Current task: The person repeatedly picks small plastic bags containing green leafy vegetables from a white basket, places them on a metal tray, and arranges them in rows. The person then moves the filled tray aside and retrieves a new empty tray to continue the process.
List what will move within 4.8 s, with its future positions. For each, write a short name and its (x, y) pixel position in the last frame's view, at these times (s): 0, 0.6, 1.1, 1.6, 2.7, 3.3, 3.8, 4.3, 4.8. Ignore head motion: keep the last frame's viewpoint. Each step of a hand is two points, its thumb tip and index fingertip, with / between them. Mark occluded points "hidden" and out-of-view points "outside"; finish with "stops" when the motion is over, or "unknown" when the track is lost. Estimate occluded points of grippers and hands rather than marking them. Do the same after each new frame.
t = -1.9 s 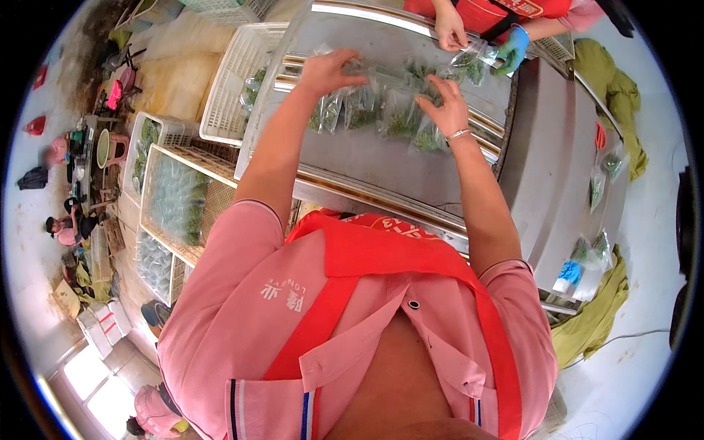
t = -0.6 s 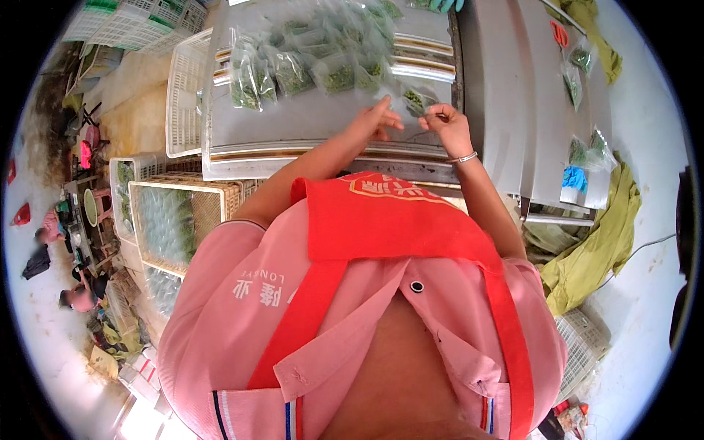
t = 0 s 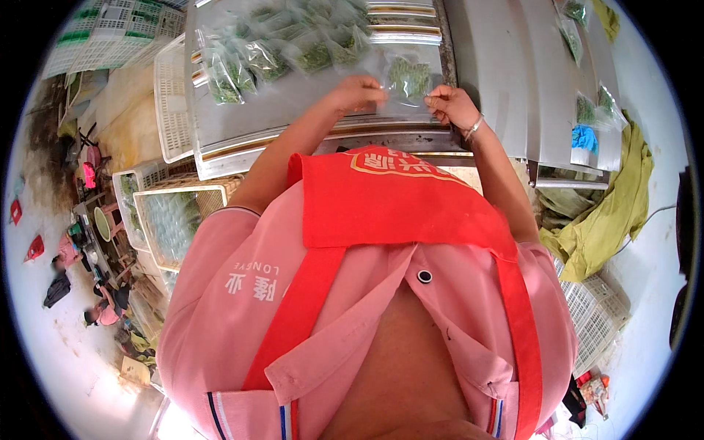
small clear bag of greens: (408, 80) (409, 89) (413, 95) hidden hidden (428, 98) stops
small clear bag of greens: (345, 46) (345, 46) (345, 46) (350, 40) (365, 77) (372, 92) (376, 94) (365, 97) (353, 100)
small clear bag of greens: (311, 55) (311, 55) (311, 55) (311, 55) (311, 55) (311, 55) (312, 50) (308, 95) (323, 78)
left hand: (387, 95)/(383, 96) (388, 109)/(384, 106) (378, 121)/(365, 116) (350, 75)/(352, 90) (344, 95)/(337, 89) (344, 102)/(338, 101) (302, 67)/(302, 63) (297, 102)/(302, 104) (307, 102)/(304, 99)
right hand: (425, 99)/(428, 103) (445, 130)/(436, 121) (435, 124)/(430, 122) (374, 39)/(371, 28) (393, 90)/(392, 86) (397, 113)/(399, 106) (395, 128)/(395, 127) (337, 86)/(346, 92) (354, 89)/(354, 87)

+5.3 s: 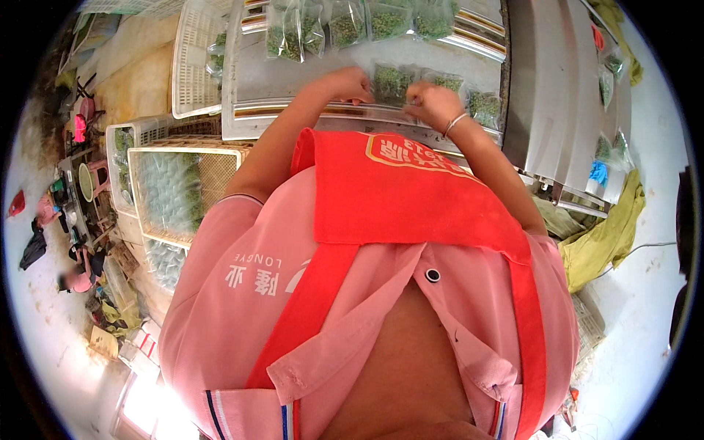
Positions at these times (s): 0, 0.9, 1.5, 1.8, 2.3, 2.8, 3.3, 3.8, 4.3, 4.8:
small clear bag of greens: (348, 26) (341, 70) (339, 65) (337, 58) (341, 77) stops
small clear bag of greens: (283, 41) (283, 41) (283, 41) (283, 41) (283, 41) (286, 64) (280, 81) (292, 61) (295, 82) (295, 82)
left hand: (373, 101)/(360, 100) (320, 77)/(320, 74) (318, 81)/(315, 85) (315, 75)/(309, 72) (306, 64)/(301, 65) (267, 53)/(273, 52) (260, 83)/(265, 88) (278, 77)/(269, 77) (280, 83)/(267, 87) (279, 32)/(297, 46)
right hand: (408, 110)/(414, 101) (365, 60)/(363, 75) (366, 82)/(373, 83) (358, 79)/(364, 79) (352, 114)/(357, 104) (322, 76)/(320, 91) (303, 79)/(310, 84) (318, 77)/(322, 75) (333, 27)/(338, 33) (341, 61)/(340, 59)

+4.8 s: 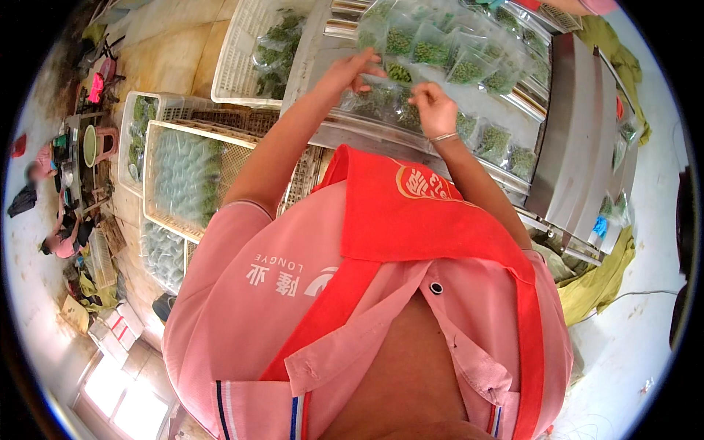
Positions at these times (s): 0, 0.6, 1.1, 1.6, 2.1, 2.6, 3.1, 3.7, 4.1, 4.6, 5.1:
small clear bag of greens: (398, 74) (404, 89) (360, 87) (338, 81) (336, 87) (342, 88) (334, 89) stops
small clear bag of greens: (499, 79) (499, 79) (499, 79) (499, 79) (499, 79) (499, 79) (499, 79) (493, 76) (496, 94) (506, 118) (513, 127)
left hand: (372, 47)/(378, 65) (394, 80)/(387, 85) (334, 99)/(327, 97) (320, 97)/(311, 94) (314, 102)/(305, 98) (346, 97)/(349, 69) (411, 112)/(411, 103) (483, 93)/(468, 66) (486, 84)/(483, 75) (501, 103)/(493, 90) (503, 137)/(508, 109)
right hand: (416, 92)/(415, 90) (424, 100)/(422, 102) (374, 111)/(377, 112) (366, 122)/(364, 114) (377, 120)/(376, 116) (422, 150)/(422, 145) (478, 156)/(477, 150) (502, 84)/(503, 78) (503, 96)/(501, 92) (514, 115)/(517, 118) (526, 107)/(526, 100)

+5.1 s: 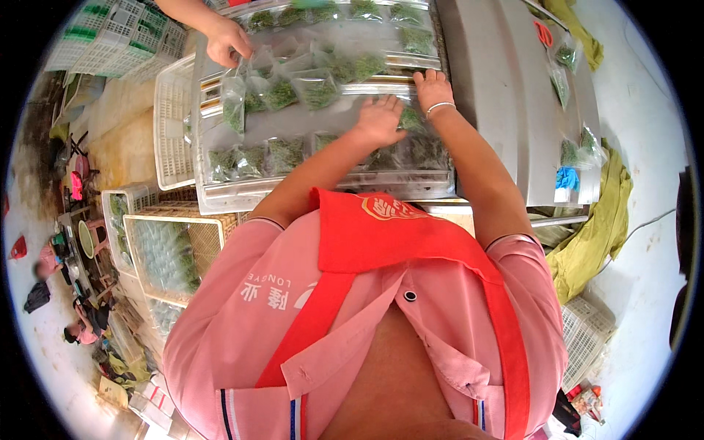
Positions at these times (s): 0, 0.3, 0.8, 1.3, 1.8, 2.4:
left hand: (402, 132)/(398, 101) (402, 131)/(399, 105) (394, 147)/(399, 127) (390, 144)/(395, 124) (401, 134)/(397, 109) (405, 129)/(399, 108)
right hand: (423, 87)/(421, 79) (424, 83)/(420, 73) (407, 88)/(403, 83) (413, 88)/(412, 85) (414, 89)/(412, 81) (407, 93)/(407, 85)

